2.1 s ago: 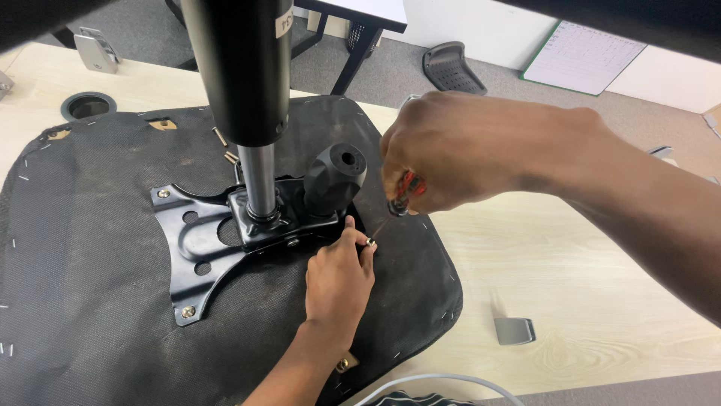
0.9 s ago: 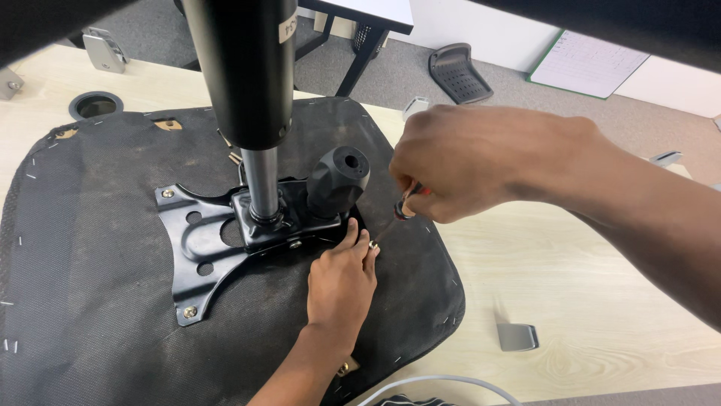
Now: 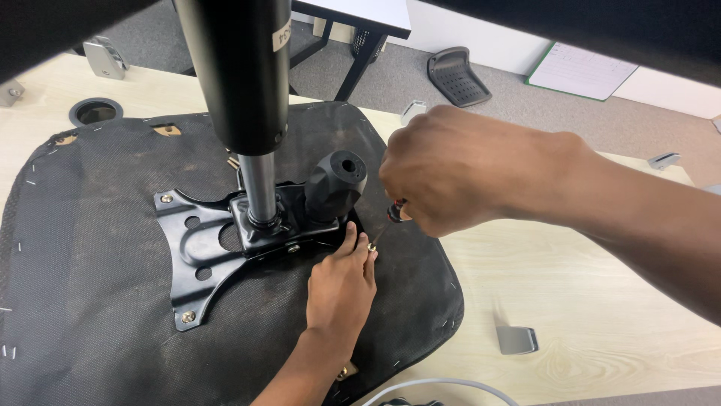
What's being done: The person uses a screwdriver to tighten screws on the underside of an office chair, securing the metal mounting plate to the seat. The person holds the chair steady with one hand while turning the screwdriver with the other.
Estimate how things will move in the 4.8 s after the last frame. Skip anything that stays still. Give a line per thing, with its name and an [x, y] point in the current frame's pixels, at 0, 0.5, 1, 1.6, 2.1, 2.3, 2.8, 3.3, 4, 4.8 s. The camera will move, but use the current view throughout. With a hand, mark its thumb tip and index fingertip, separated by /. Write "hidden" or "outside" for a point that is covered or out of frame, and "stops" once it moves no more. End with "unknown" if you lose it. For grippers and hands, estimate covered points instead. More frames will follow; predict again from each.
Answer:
left hand: [371, 252]/[362, 241] [373, 251]/[363, 237] [372, 252]/[364, 236] [371, 252]/[361, 231] [370, 250]/[360, 230] [370, 250]/[360, 230] [373, 253]/[355, 228] stops
right hand: [444, 185]/[461, 202] [411, 203]/[404, 208] [408, 229]/[405, 202] [408, 197]/[439, 194] [420, 202]/[402, 207] [398, 205]/[415, 197] [424, 195]/[431, 199] [426, 193]/[444, 198] [418, 211]/[427, 204] [401, 186]/[465, 192]

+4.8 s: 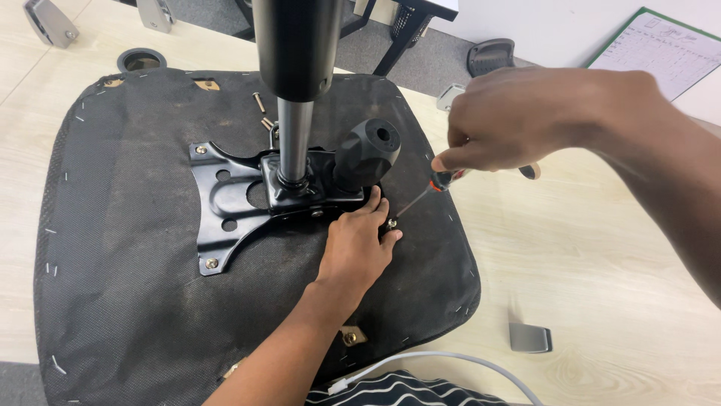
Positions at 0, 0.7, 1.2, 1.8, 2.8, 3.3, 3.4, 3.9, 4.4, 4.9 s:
red and black screwdriver: [442, 179] [449, 190] [425, 197] [415, 203] [413, 208] [413, 209] [416, 208] [419, 213] [418, 205] [443, 197]
left hand: [396, 235]/[383, 202] [395, 229]/[391, 223] [395, 232]/[389, 229] [378, 227]/[377, 215] [384, 239]/[382, 206] [384, 239]/[384, 204] [386, 238]/[385, 203] [392, 230]/[394, 212] [389, 232]/[389, 222] [399, 225]/[391, 222]
right hand: [440, 160]/[503, 173] [428, 218]/[443, 219] [402, 214]/[405, 217] [393, 227]/[400, 228] [391, 224]/[391, 227] [389, 225]/[392, 222] [390, 224]/[394, 216] [395, 231]/[397, 217] [392, 220]/[400, 213] [430, 210]/[438, 188]

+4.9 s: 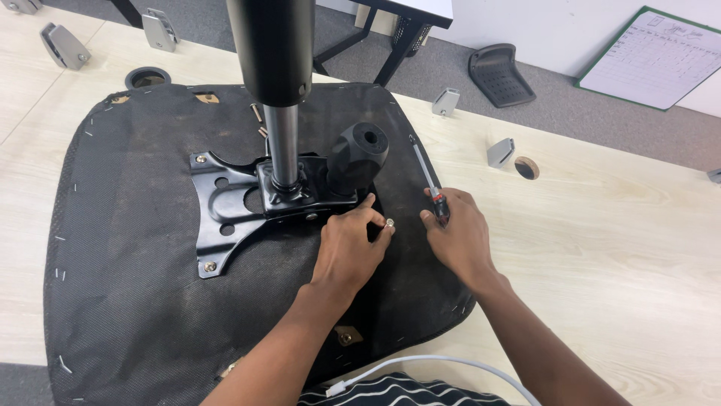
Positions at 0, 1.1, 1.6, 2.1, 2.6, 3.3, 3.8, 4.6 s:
red and black screwdriver: [437, 198] [445, 205] [421, 201] [410, 196] [413, 198] [431, 159] [434, 150] [442, 146]
metal screw: [390, 223] [376, 211] [384, 216] [373, 212] [376, 213] [387, 172] [389, 161] [396, 156]
left hand: [392, 227]/[384, 225] [378, 219]/[376, 210] [385, 226]/[384, 216] [378, 228]/[369, 206] [243, 153]/[243, 157] [262, 148]/[277, 126] [265, 148]/[266, 141] [257, 131]/[264, 124]
right hand: [425, 212]/[432, 190] [424, 222]/[442, 203] [393, 213]/[390, 216] [384, 203]/[381, 214] [385, 204]/[383, 211] [401, 164]/[393, 166] [405, 152]/[396, 157] [412, 149]/[405, 151]

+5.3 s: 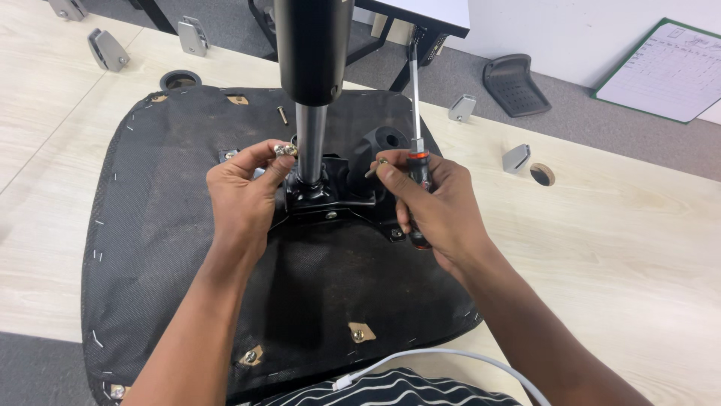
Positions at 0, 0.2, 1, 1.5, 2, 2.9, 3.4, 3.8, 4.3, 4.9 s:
red and black screwdriver: [418, 159] [405, 166] [397, 165] [394, 167] [399, 165] [407, 164] [392, 187] [375, 237] [386, 238] [460, 211]
metal screw: [375, 169] [364, 175] [360, 172] [366, 175] [370, 174] [373, 172] [362, 199] [355, 248] hidden hidden
metal screws: [285, 149] [291, 162] [342, 173] [350, 175] [355, 174] [359, 176] [352, 203] [347, 250] [352, 244] [391, 223]
left hand: [293, 156]/[293, 146] [298, 169]/[298, 161] [347, 181]/[353, 174] [353, 183]/[360, 176] [356, 184]/[362, 174] [361, 189]/[364, 177] [353, 215]/[355, 205] [343, 258]/[348, 246] [344, 251]/[347, 238] [395, 233]/[392, 224]
right hand: [383, 169]/[380, 166] [368, 179]/[367, 173] [361, 183]/[358, 173] [360, 185]/[359, 167] [365, 183]/[364, 171] [373, 182]/[374, 171] [367, 208]/[366, 200] [361, 254]/[362, 248] [365, 253]/[372, 239] [442, 217]/[435, 212]

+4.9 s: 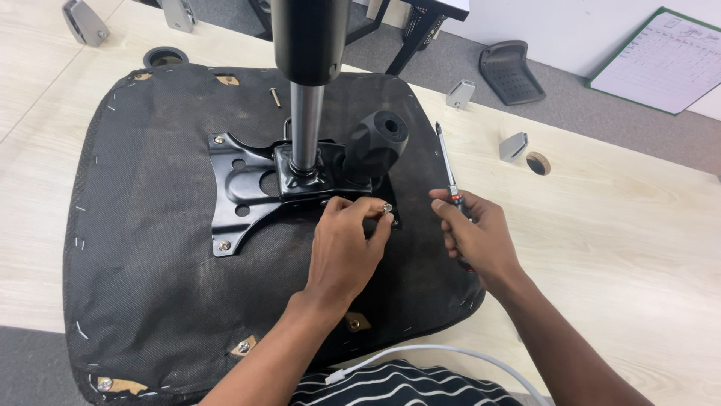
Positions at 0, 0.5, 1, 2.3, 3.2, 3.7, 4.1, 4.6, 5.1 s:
red and black screwdriver: [456, 198] [449, 197] [461, 200] [451, 168] [442, 167] [446, 161] [454, 154] [452, 157] [442, 168]
metal screws: [386, 209] [398, 219] [401, 215] [402, 213] [398, 209] [395, 213] [392, 217] [397, 213] [400, 215]
left hand: [390, 220]/[387, 210] [397, 219]/[396, 220] [399, 220]/[396, 217] [397, 217]/[396, 215] [396, 219]/[396, 204] [394, 214]/[402, 201] [391, 214]/[398, 207] [394, 217]/[397, 201] [393, 219]/[390, 199]
right hand: [438, 205]/[431, 199] [448, 223]/[447, 192] [479, 217]/[475, 196] [465, 136]/[484, 117] [453, 151]/[456, 123] [463, 144]/[468, 115] [478, 134]/[486, 103] [481, 134]/[487, 103] [465, 149]/[468, 118]

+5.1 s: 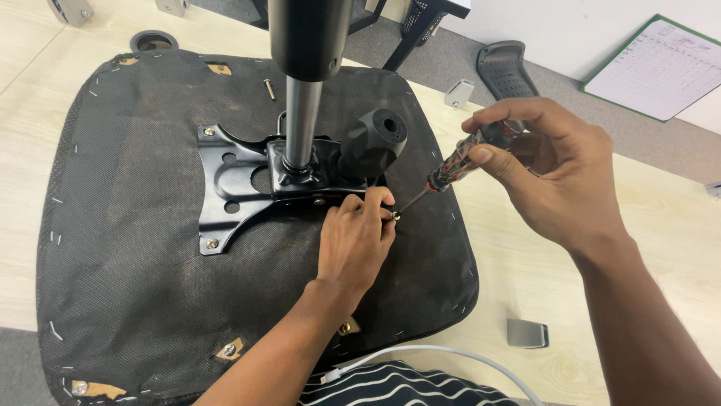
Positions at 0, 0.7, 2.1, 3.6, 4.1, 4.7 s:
red and black screwdriver: [447, 171] [441, 170] [441, 162] [432, 161] [433, 161] [435, 169]
right hand: [473, 153]/[477, 120] [456, 161]/[456, 105] [449, 135]/[472, 98] [463, 150]/[460, 75] [450, 155]/[446, 79] [436, 159]/[435, 117]

